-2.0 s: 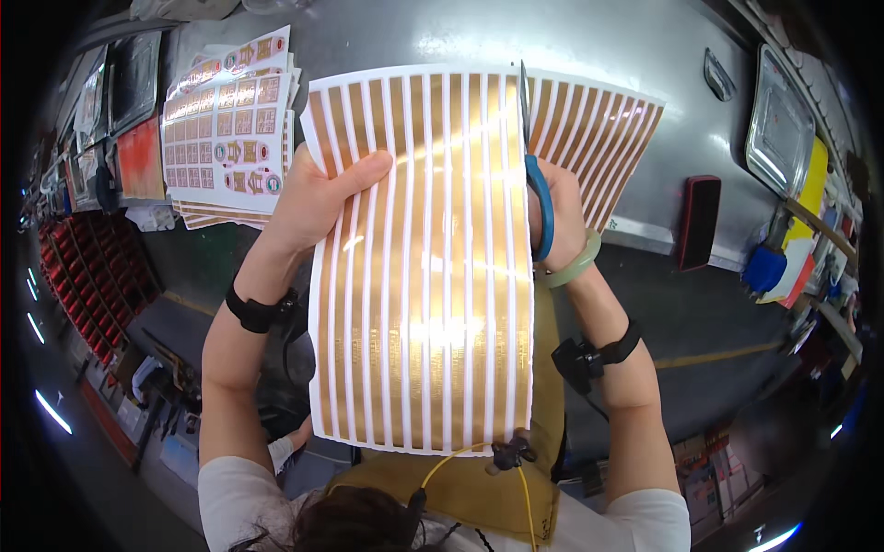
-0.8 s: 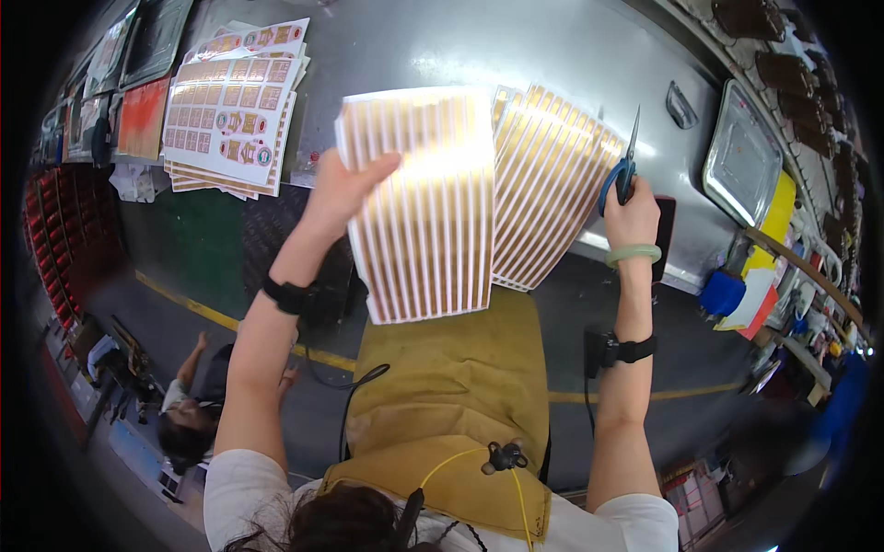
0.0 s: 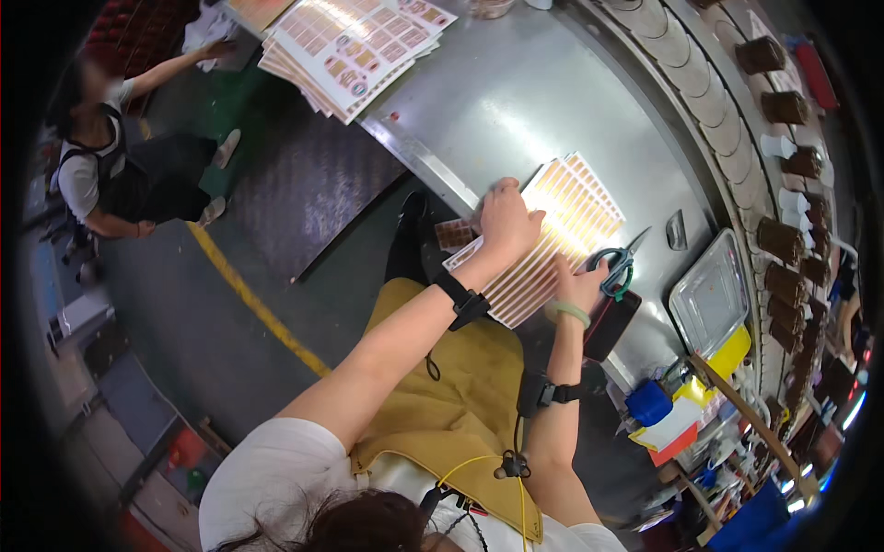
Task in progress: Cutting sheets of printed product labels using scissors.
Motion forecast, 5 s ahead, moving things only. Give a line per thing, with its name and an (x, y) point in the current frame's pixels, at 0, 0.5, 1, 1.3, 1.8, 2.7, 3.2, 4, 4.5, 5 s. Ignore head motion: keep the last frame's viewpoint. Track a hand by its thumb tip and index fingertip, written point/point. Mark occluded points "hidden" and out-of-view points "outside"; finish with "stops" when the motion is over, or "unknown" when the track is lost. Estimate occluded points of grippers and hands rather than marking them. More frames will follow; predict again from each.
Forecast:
gold-striped label sheet: (541, 241) (594, 183) (461, 86) (356, 66) (360, 57) (368, 37) (367, 59) (533, 216) (531, 223) (514, 219)
gold-striped label sheets: (586, 186) (570, 130) hidden hidden hidden hidden hidden hidden hidden hidden
stack of printed label sheets: (356, 44) (356, 44) (356, 44) (356, 44) (356, 44) (378, 16) (370, 36) (533, 179) (536, 189) (536, 180)
left hand: (537, 204)/(513, 175) (517, 196)/(514, 157) (392, 90)/(394, 46) (335, 32)/(369, 8) (321, 62)/(325, 67) (340, 38)/(341, 43) (329, 69)/(334, 68) (487, 218)/(500, 213) (488, 223)/(497, 217) (486, 231)/(487, 219)
right hand: (560, 258)/(603, 262) (584, 237)/(606, 208) (468, 176)/(475, 145) (416, 84)/(427, 67) (425, 86)/(463, 93) (398, 48)/(407, 57) (405, 80)/(415, 76) (581, 262)/(581, 252) (573, 283)/(602, 279) (550, 293)/(582, 283)

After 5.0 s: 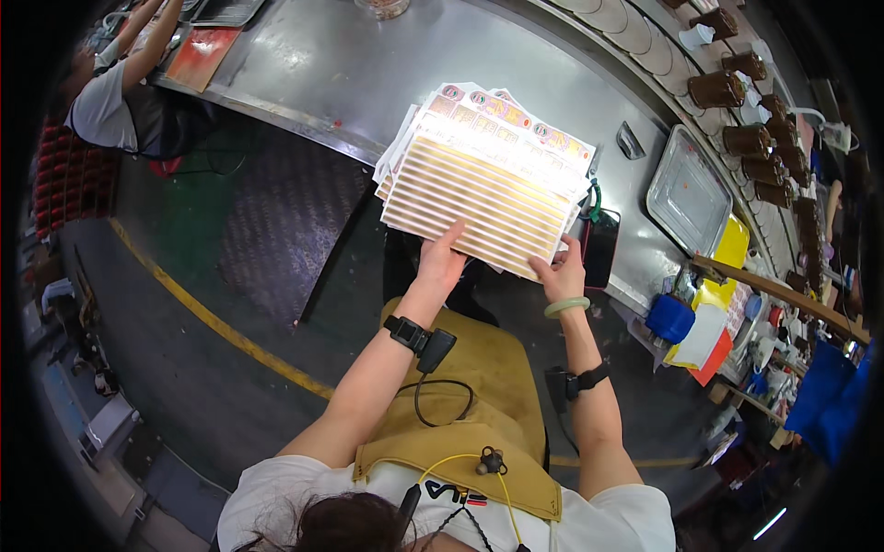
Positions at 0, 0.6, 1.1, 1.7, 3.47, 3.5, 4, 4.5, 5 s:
gold-striped label sheet: (479, 201) (449, 233) (448, 233) (423, 257) (456, 185) (455, 186) (459, 176) (458, 167) (455, 169)
stack of printed label sheets: (486, 159) (430, 143) (401, 142) (384, 158) (397, 114) (396, 115) (408, 99) (441, 90) (428, 93)
sheet of red square labels: hidden (475, 126) (444, 133) (445, 130) (493, 82) (491, 83) (499, 82) hidden hidden
left hand: (457, 223)/(454, 210) (438, 259)/(435, 245) (437, 252)/(433, 237) (411, 282)/(412, 269) (437, 201)/(430, 193) (437, 202)/(429, 193) (441, 185)/(431, 176) (426, 177)/(432, 167) (421, 177)/(429, 167)
right hand: (537, 257)/(564, 237) (504, 155)/(519, 117) (473, 164)/(482, 136) (503, 121)/(507, 113) (521, 71)/(526, 56) (518, 70)/(523, 54) (515, 73)/(513, 56) (481, 98)/(477, 90) (480, 111)/(484, 104)

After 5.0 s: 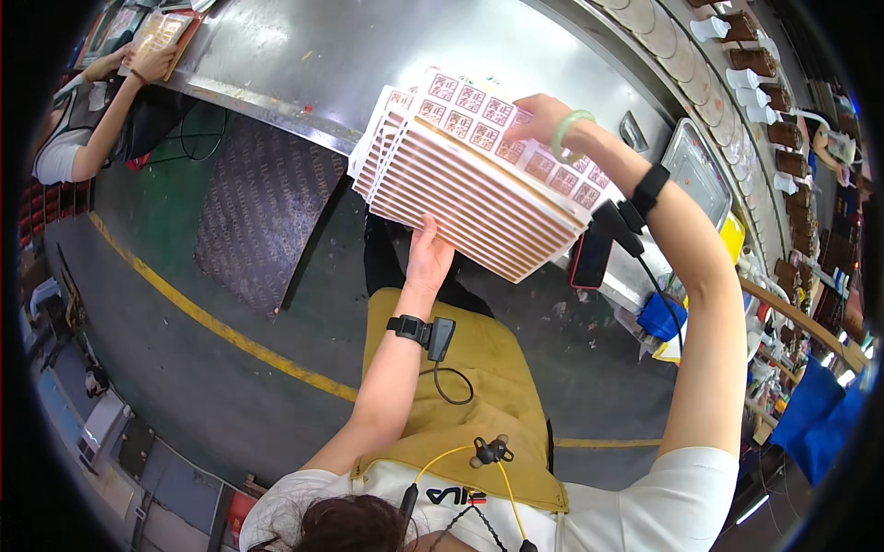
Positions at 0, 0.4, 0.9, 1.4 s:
gold-striped label sheet: (470, 204) (450, 197) (439, 198) (500, 233)
stack of printed label sheets: (463, 138) (442, 130) (446, 129) (424, 137)
left hand: (427, 216)/(436, 198) (421, 212)/(415, 204) (399, 214)/(394, 209) (432, 228)/(434, 189)
right hand: (512, 134)/(514, 119) (478, 155)/(492, 132) (486, 212)/(518, 182) (537, 297)/(544, 280)

